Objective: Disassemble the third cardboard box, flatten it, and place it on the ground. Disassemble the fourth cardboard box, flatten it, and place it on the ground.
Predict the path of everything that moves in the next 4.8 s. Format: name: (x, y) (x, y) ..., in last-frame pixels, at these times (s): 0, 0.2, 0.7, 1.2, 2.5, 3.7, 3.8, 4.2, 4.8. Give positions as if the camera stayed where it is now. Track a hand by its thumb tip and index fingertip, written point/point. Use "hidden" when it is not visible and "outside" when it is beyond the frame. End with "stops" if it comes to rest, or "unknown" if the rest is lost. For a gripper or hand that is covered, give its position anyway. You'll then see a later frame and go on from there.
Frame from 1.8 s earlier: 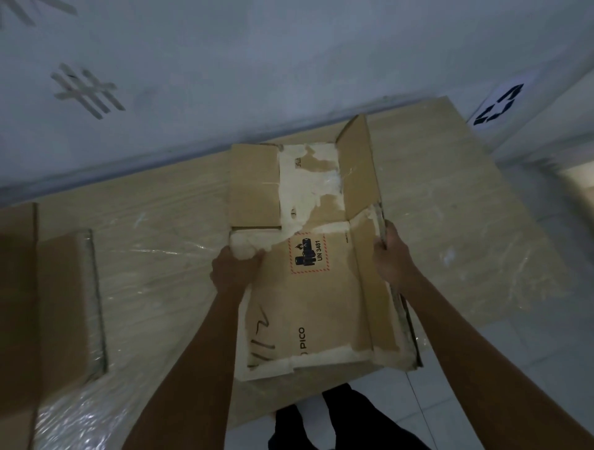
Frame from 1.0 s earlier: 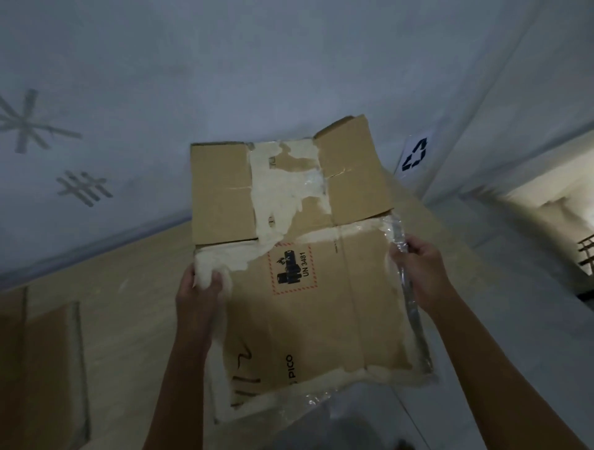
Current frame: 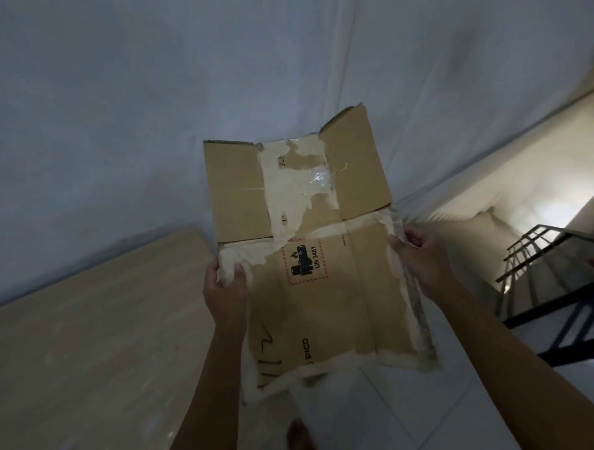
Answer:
cardboard box with torn white patches and UN 3481 label: (311, 255) (336, 241) (344, 271) (326, 307) (335, 288) hidden hidden hidden hidden
left hand: (238, 263)/(225, 255) (270, 236)/(260, 230) (298, 285)/(296, 285) (291, 321)/(286, 322) (335, 324)/(323, 309) unknown
right hand: (389, 237)/(391, 229) (401, 216)/(398, 211) (372, 242)/(371, 243) (352, 287)/(349, 287) (354, 308)/(345, 295) unknown

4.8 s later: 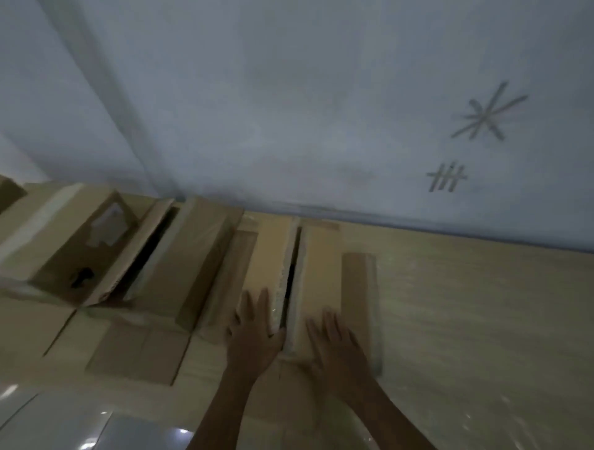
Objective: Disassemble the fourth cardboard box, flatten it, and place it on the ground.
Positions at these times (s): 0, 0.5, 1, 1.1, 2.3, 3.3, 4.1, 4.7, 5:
plain brown cardboard box with green tape inside: (293, 288) (356, 299) (358, 296) (360, 297) (352, 314) (348, 311) (352, 310) (364, 311) (345, 301)
left hand: (289, 326)/(262, 289) (335, 320)/(323, 290) (286, 312)/(255, 313) (292, 307)/(280, 286) (324, 275)/(327, 248) (312, 252)/(312, 227) (323, 261)/(326, 248) (393, 334)/(388, 313) (392, 338)/(384, 304)
right hand: (309, 367)/(315, 342) (393, 347)/(399, 318) (440, 347)/(477, 369) (443, 347)/(477, 334) (399, 362)/(428, 327) (407, 355)/(407, 353) (380, 309)/(392, 295) (391, 291)/(385, 297) (388, 286)/(374, 284)

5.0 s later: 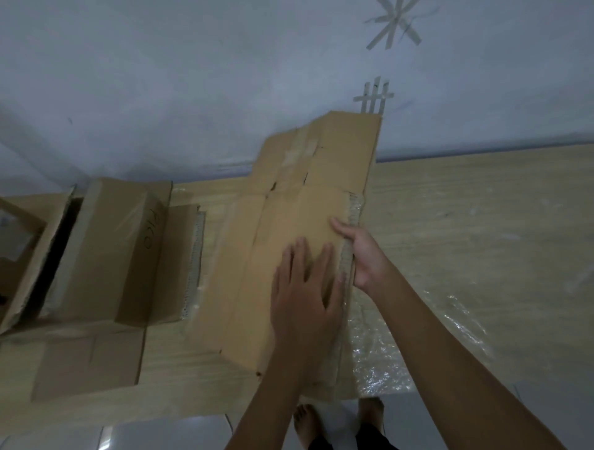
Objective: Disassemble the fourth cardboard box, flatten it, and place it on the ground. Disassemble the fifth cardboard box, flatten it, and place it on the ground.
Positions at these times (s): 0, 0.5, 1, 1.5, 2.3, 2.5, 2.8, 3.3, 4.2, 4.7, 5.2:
plain brown cardboard box with green tape inside: (292, 251) (324, 282) (323, 285) (415, 275) outside outside outside outside outside outside outside
left hand: (337, 274)/(325, 242) (302, 291)/(281, 272) (275, 266)/(260, 267) (344, 268)/(334, 256) outside outside outside outside (577, 272)/(578, 274) (580, 288)/(564, 277) outside
right hand: (327, 224)/(316, 225) (367, 266)/(375, 253) (370, 286)/(370, 269) (490, 293)/(488, 276) outside outside outside outside outside outside outside

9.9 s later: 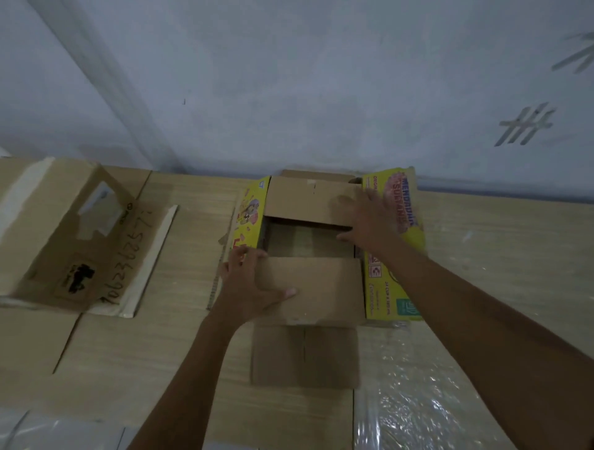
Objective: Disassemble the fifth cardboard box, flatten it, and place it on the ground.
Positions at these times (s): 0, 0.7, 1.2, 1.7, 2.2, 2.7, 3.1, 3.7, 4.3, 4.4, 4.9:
brown cardboard box with yellow printed interior: (314, 255) (291, 269) (287, 275) (324, 273) (304, 265) (335, 289) (340, 287) (349, 294) outside outside outside
left hand: (295, 293)/(269, 259) (235, 305)/(208, 277) (192, 299)/(152, 293) (259, 330)/(214, 295) (317, 406)/(343, 359) (296, 316)/(282, 306) (299, 269)/(272, 259) (311, 265)/(298, 261) outside outside outside
right hand: (339, 234)/(343, 199) (382, 218)/(344, 197) (404, 231)/(422, 207) (316, 251)/(360, 243) (350, 247)/(357, 226) (393, 282)/(395, 267) (398, 296)/(399, 294) (416, 291)/(420, 285) outside outside outside

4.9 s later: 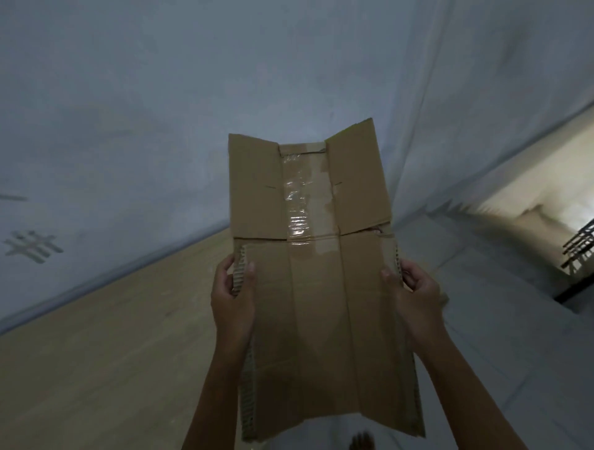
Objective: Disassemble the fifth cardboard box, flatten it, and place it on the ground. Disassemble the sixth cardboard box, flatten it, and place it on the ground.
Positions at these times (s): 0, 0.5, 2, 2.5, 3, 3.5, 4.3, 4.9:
brown cardboard box with yellow printed interior: (317, 278) (423, 199) (398, 268) (391, 273) (398, 258) (398, 258) hidden hidden
left hand: (253, 264)/(243, 254) (379, 190)/(368, 189) (377, 272)/(374, 277) (378, 280)/(366, 281) (419, 245)/(406, 241) (472, 245)/(450, 243) outside unknown
right hand: (384, 269)/(388, 259) (468, 190)/(468, 187) (410, 254)/(409, 253) (406, 261)/(409, 260) (433, 233)/(425, 232) (473, 232)/(453, 229) outside outside

